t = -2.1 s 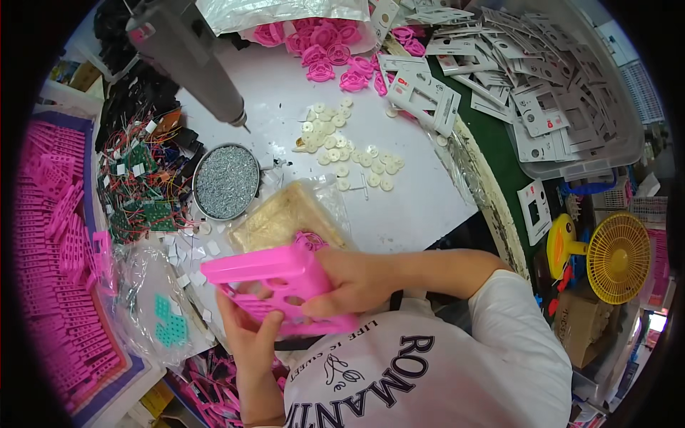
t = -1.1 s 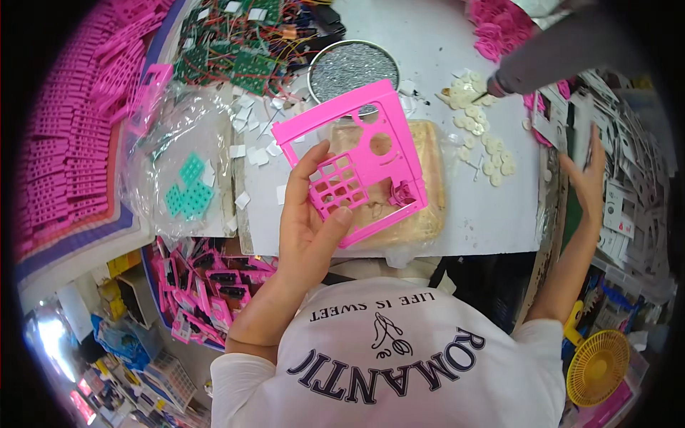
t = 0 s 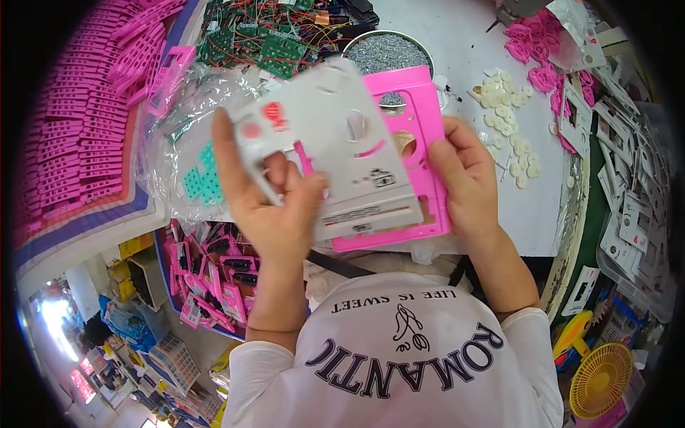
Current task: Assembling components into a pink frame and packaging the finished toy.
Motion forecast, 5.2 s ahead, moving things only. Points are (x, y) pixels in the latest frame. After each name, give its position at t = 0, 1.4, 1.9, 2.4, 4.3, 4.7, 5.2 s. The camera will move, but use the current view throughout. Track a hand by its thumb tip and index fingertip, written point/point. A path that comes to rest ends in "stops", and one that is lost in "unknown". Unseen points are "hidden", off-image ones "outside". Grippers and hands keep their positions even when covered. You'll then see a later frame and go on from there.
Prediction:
pink plastic toy frame: (391, 158) (370, 161) (369, 166) (362, 173) (370, 178) (395, 151) (402, 157)
white printed faceplate: (326, 155) (358, 173) (361, 176) (347, 182) (364, 191) (385, 164) (395, 167)
left hand: (307, 167)/(215, 119) (367, 187)/(284, 125) (361, 189)/(303, 118) (345, 164)/(300, 114) (279, 138)/(337, 145) (299, 140)/(340, 156) (313, 152)/(345, 157)
right hand: (425, 148)/(420, 120) (413, 247)/(405, 121) (403, 247)/(407, 130) (385, 254)/(400, 139) (422, 244)/(445, 138) (434, 228)/(463, 127) (437, 227)/(468, 128)

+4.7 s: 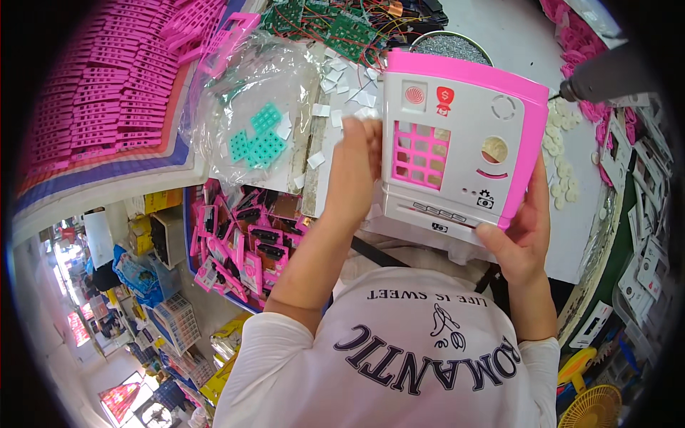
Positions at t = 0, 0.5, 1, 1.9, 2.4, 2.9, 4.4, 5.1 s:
pink plastic toy frame: (462, 144) (467, 151) (494, 128) (474, 172) (481, 171) (472, 167) stops
white printed faceplate: (452, 155) (458, 159) (475, 144) (467, 168) (472, 166) (462, 168) stops
small white plastic disc: hidden hidden hidden hidden hidden (487, 222) (485, 189) (485, 189)
grey electric screwdriver: (608, 75) (608, 75) (608, 75) (608, 75) (608, 75) (608, 75) hidden (581, 207)
left hand: (364, 118)/(398, 143) (377, 131)/(405, 143) (403, 103)/(419, 82) (441, 233)/(465, 194) (458, 221)/(480, 189) (479, 236)/(482, 229) (467, 130)/(467, 123) (482, 209)/(495, 192)
right hand: (481, 228)/(520, 137) (484, 227)/(523, 140) (515, 192)/(528, 142) (499, 216)/(497, 182) (551, 159)/(550, 146) (498, 227)/(498, 217) unknown

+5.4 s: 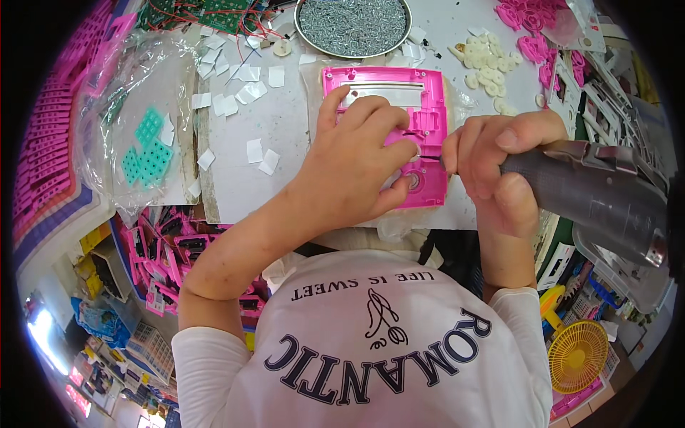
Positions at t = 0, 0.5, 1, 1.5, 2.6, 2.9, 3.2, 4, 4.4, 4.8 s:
grey electric screwdriver: (573, 187) (544, 192) (622, 163) (607, 114) stops
teal rubber keypad: hidden hidden (149, 134) (164, 146) (347, 140) (323, 162) (352, 209) (354, 141) (351, 146) (351, 146)
left hand: (397, 176)/(409, 151) (405, 170)/(403, 150) (169, 141)/(163, 132) (191, 147)/(165, 118) (279, 215)/(285, 168) (309, 211)/(307, 165) (336, 204)/(349, 188) (292, 187)/(274, 147) (275, 179)/(259, 147) (235, 126)/(225, 94)
right hand: (509, 196)/(512, 132) (439, 179)/(460, 144) (592, 174)/(593, 116) (602, 132)/(627, 123) (364, 135)/(319, 109) (373, 177)/(340, 154) (381, 204)/(379, 174) (371, 138)/(367, 117) (373, 181)/(364, 109) (357, 220)/(350, 135)

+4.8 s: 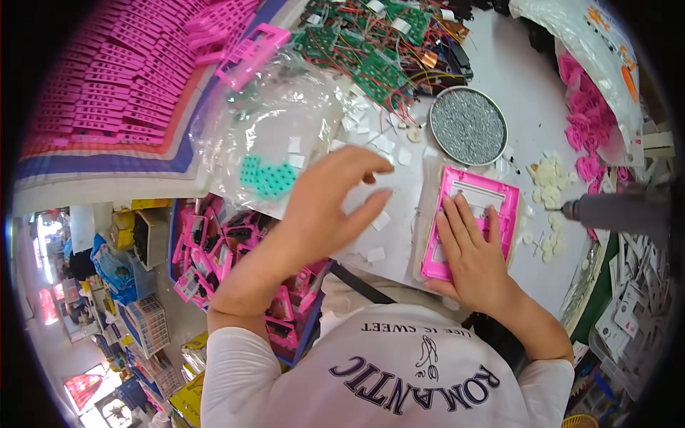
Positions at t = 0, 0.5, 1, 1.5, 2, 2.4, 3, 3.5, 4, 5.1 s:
large brown and green circuit board with wires: (380, 80) (384, 78) (369, 39) (200, 53) (432, 186) (423, 221) (398, 192) (397, 193) (379, 186) (415, 224)
left hand: (380, 186)/(385, 161) (382, 64)/(369, 57) (321, 39)/(315, 40) (199, 68)/(208, 71) (394, 198)/(404, 195) (384, 219)/(398, 193) (371, 204)/(387, 173) (372, 203)/(387, 174) (356, 199)/(371, 167) (379, 219)/(403, 191)
right hand: (427, 284)/(443, 218) (432, 281)/(442, 220) (442, 240)/(446, 215) (432, 243)/(435, 229) (478, 188)/(433, 166) (457, 195)/(430, 199) (466, 219)/(459, 211) (462, 231)/(467, 232) (485, 259)/(488, 254) (448, 237)/(423, 224)

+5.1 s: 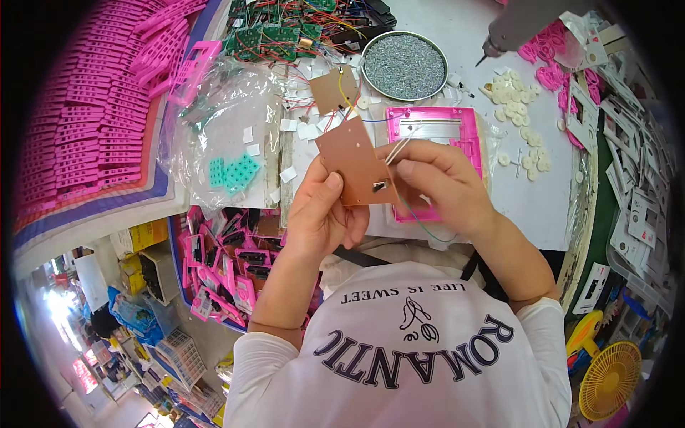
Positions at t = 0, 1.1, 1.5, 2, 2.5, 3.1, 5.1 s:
grey electric screwdriver: (524, 21) (524, 21) (524, 21) (524, 21) hidden hidden (559, 114)
large brown and green circuit board with wires: (355, 163) (414, 213) (439, 236) (435, 166) (426, 159) (418, 155) (419, 158)
left hand: (328, 172)/(350, 142) (382, 213)/(391, 202) (405, 243)/(412, 227) (407, 252)/(401, 189) (396, 265)/(404, 208) (411, 226)/(413, 177) (399, 64)/(391, 64)
right hand: (398, 169)/(370, 164) (468, 278)/(461, 232) (445, 254)/(428, 208) (442, 168)/(432, 139) (429, 162)/(421, 125) (433, 208)/(428, 163) (528, 110)/(511, 82)

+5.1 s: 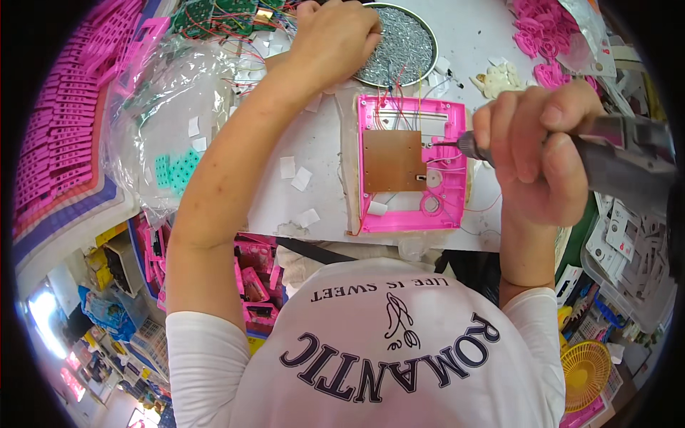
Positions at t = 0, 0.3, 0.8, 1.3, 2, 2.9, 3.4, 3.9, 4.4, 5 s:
grey electric screwdriver: (589, 160) (568, 154) (558, 145) (566, 198) (536, 157) (522, 153) (538, 219) (540, 200) (540, 222) (494, 90)
left hand: (377, 42)/(368, 42) (386, 56)/(368, 53) (387, 186)/(380, 181) (396, 175)/(388, 173) (381, 44)/(368, 45) (352, 148)/(349, 138) (377, 186)/(376, 179) (366, 220)/(371, 198) (384, 199)/(376, 191) (368, 171)/(356, 172)
right hand: (564, 158)/(551, 115) (482, 145)/(488, 111) (453, 156)/(464, 128) (518, 237)/(498, 157) (438, 165)/(431, 127) (451, 157)/(421, 93) (524, 259)/(489, 191) (525, 235)/(492, 173) (523, 261)/(481, 201) (379, 101)/(376, 89)

